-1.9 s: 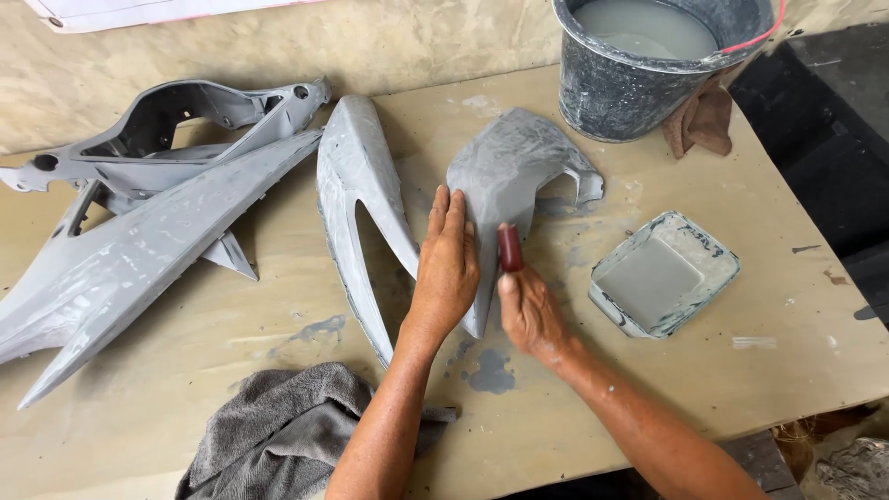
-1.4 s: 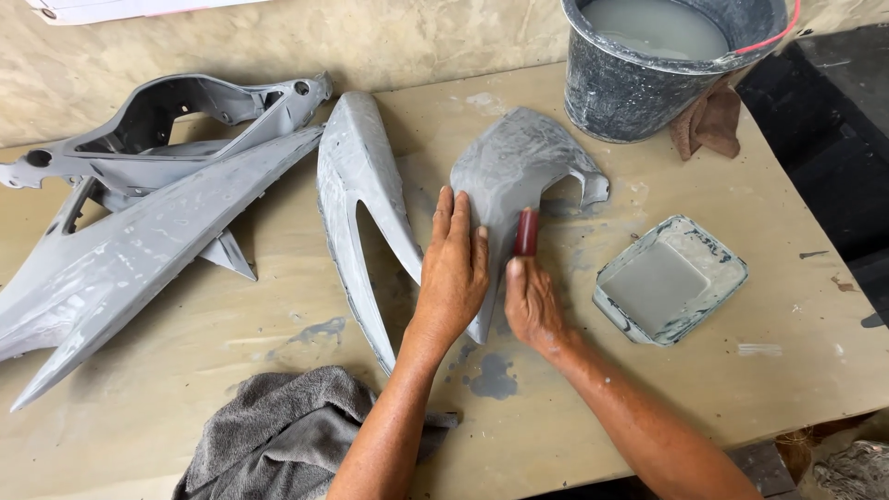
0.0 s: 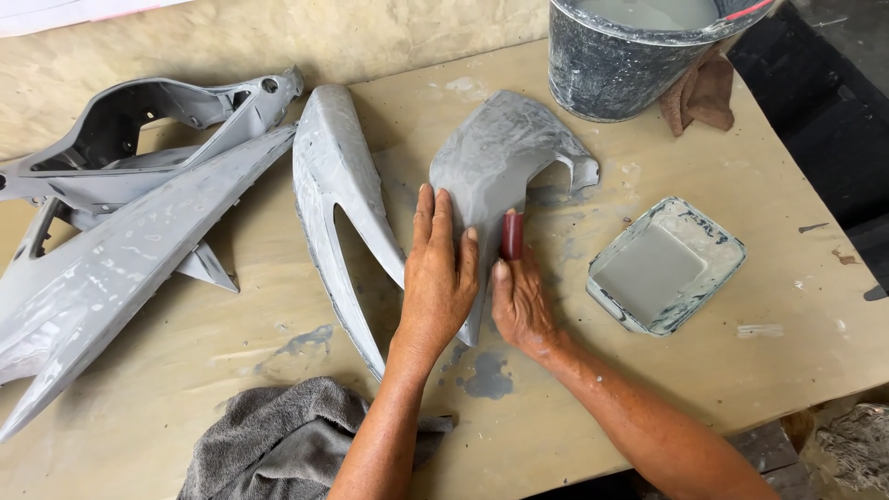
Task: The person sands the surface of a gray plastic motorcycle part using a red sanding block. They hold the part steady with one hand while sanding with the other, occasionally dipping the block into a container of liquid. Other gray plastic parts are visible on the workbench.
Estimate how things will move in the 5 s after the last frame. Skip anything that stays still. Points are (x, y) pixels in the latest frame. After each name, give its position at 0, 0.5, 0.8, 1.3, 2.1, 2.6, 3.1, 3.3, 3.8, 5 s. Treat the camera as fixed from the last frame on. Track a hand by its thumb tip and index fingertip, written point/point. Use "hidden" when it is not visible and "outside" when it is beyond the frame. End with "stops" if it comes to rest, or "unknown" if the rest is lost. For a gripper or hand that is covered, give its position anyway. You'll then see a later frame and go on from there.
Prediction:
red sanding block: (511, 235) (528, 214) (516, 232) (529, 214) (525, 218) (498, 253) (489, 286) (500, 252) (490, 278) (486, 304)
left hand: (469, 232)/(442, 192) (471, 231)/(444, 188) (471, 232)/(444, 191) (470, 230)/(443, 190) (470, 229)/(443, 188) (460, 229)/(441, 190) (450, 229)/(439, 191) (450, 227)/(439, 189) (446, 222)/(440, 191) (447, 217)/(446, 196)
right hand: (501, 259)/(487, 229) (517, 244)/(504, 236) (509, 266)/(500, 244) (519, 237)/(506, 235) (515, 241)/(498, 247) (492, 280)/(477, 245) (476, 320)/(473, 263) (493, 277)/(480, 231) (488, 300)/(469, 256) (483, 330)/(475, 316)

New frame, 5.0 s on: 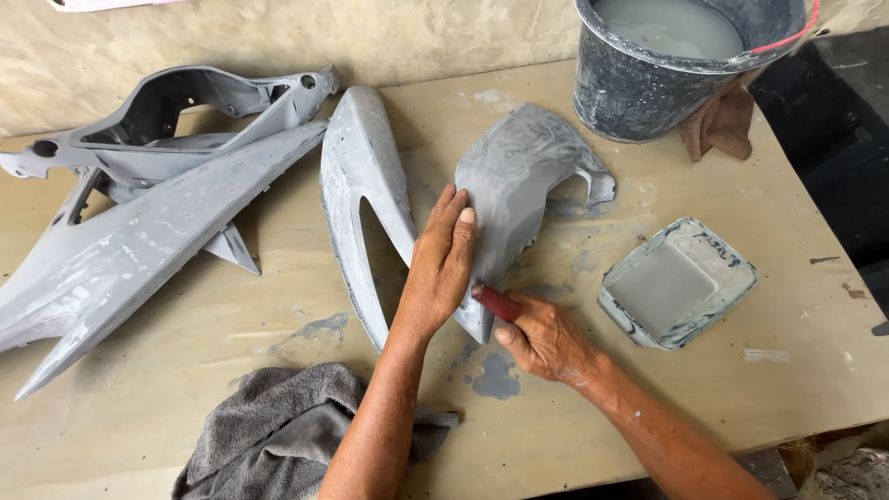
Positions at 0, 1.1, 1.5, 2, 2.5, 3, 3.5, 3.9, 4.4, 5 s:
red sanding block: (497, 303) (518, 245) (522, 235) (539, 228) (538, 230) (555, 237) (548, 249) (542, 257) (663, 264) (650, 260)
gray V-shaped motorcycle fairing: (488, 212) (488, 211) (485, 211) (476, 209) (472, 210) (466, 223) (449, 248) (461, 248) (452, 245) (452, 245)
left hand: (469, 212)/(467, 194) (486, 223)/(468, 193) (495, 236)/(468, 194) (507, 264)/(468, 187) (499, 274)/(465, 188) (483, 295)/(454, 199) (437, 341)/(422, 236) (462, 335)/(440, 239) (598, 309)/(603, 300) (674, 310)/(631, 299)
right hand: (493, 327)/(485, 315) (509, 268)/(497, 247) (515, 258)/(499, 265) (518, 246)/(519, 232) (509, 258)/(513, 234) (543, 255)/(522, 254) (532, 275)/(521, 259) (530, 273)/(527, 256) (664, 282)/(689, 295) (636, 277)/(662, 289)

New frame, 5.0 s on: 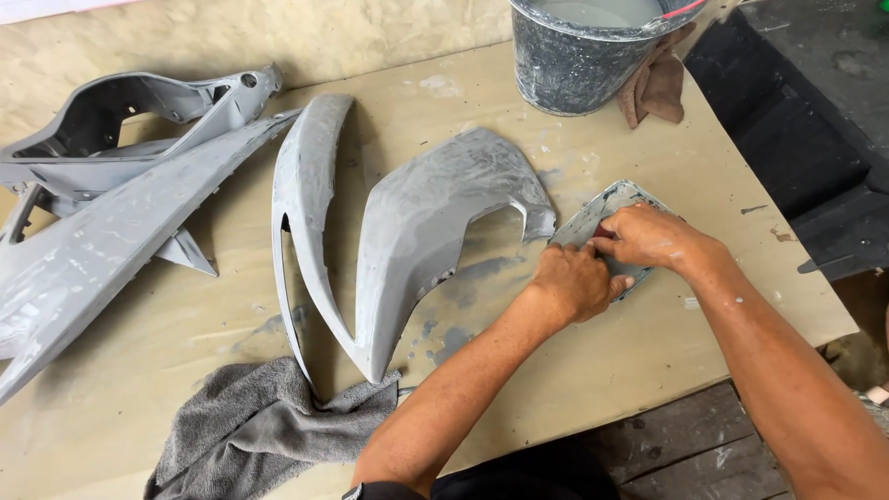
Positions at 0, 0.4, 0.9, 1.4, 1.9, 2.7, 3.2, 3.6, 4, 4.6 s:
red sanding block: (604, 233) (606, 241) (623, 227) (639, 209) (550, 205) (468, 213) (474, 200) (447, 203) (414, 224) (414, 250)
left hand: (627, 278)/(591, 272) (624, 284)/(591, 284) (619, 285)/(589, 278) (629, 293)/(606, 288) (516, 270)/(499, 226) (437, 251)/(402, 200) (425, 252)/(394, 201) (397, 288)/(352, 223) (400, 333)/(354, 222) (406, 313)/(359, 224)
right hand: (593, 251)/(618, 260) (607, 256)/(620, 258) (614, 244)/(626, 234) (627, 221)/(651, 221) (542, 221)/(555, 239) (457, 235)/(459, 218) (469, 218)/(468, 207) (443, 221)/(438, 209) (412, 249)/(409, 238) (410, 269)/(402, 251)

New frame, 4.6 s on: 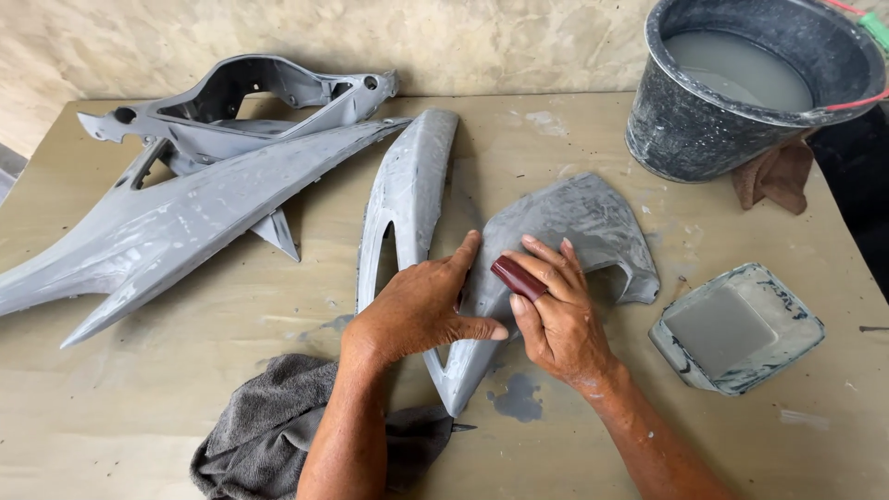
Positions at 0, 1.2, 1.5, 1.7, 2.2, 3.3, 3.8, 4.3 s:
red sanding block: (518, 278) (525, 265) (526, 264) (548, 246) (536, 252) (565, 249) (557, 255) (538, 268)
left hand: (500, 339)/(463, 239) (503, 319)/(469, 236) (505, 320)/(469, 236) (505, 318)/(469, 235) (508, 320)/(469, 240) (506, 320)/(469, 239) (506, 318)/(469, 239) (509, 313)/(469, 238)
right hand: (512, 296)/(502, 276) (523, 277)/(515, 267) (522, 279)/(510, 267) (542, 261)/(533, 250) (532, 265)/(520, 251) (559, 260)/(550, 249) (554, 266)/(540, 259) (533, 279)/(523, 261)

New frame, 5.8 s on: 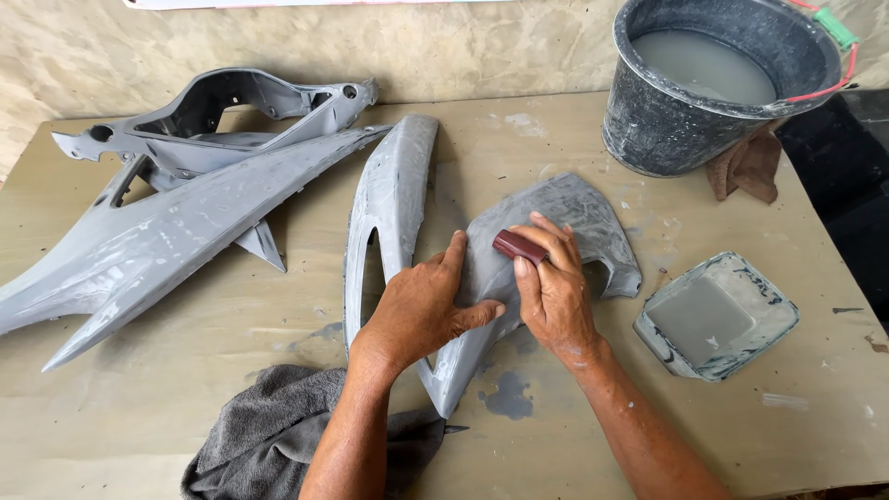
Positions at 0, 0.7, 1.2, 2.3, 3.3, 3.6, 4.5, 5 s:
red sanding block: (520, 247) (524, 249) (509, 275) (500, 271) (521, 245) (517, 261) (538, 247) (534, 233)
right hand: (517, 260)/(505, 247) (521, 260)/(508, 249) (505, 288)/(490, 271) (500, 284)/(484, 273) (520, 262)/(505, 247) (519, 275)/(502, 256) (536, 257)/(527, 245) (534, 245)/(524, 233)

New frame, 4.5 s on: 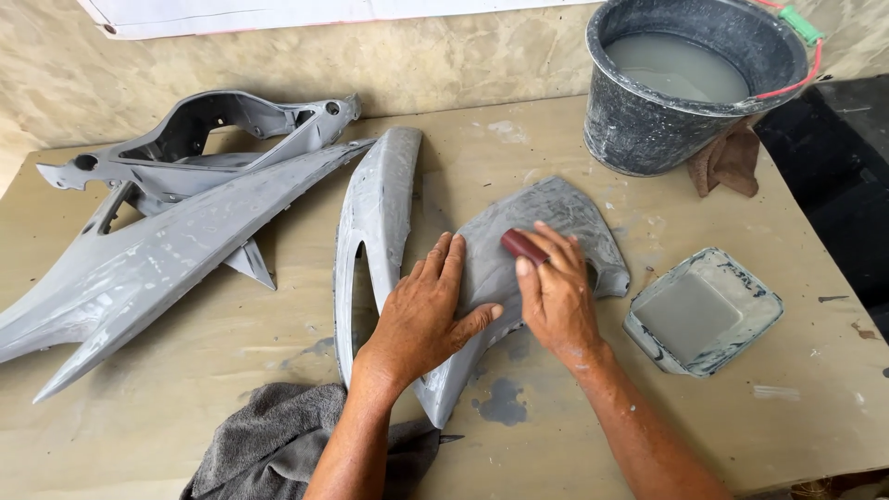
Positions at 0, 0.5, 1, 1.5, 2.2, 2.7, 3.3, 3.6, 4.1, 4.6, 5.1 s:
red sanding block: (524, 249) (519, 235) (508, 232) (486, 242) (497, 215) (480, 223) (488, 210) (481, 214) (478, 221) (477, 224) (477, 232)
left hand: (494, 311)/(454, 240) (493, 313)/(450, 241) (490, 315)/(439, 245) stops
right hand: (522, 259)/(513, 247) (519, 247)/(510, 236) (508, 245)/(498, 236) (490, 255)/(473, 248) (497, 225)/(489, 234) (486, 226)/(474, 240) (492, 216)/(487, 234) (482, 218)/(477, 231) (483, 225)/(475, 237) (483, 231)/(469, 239) (479, 241)/(469, 249)

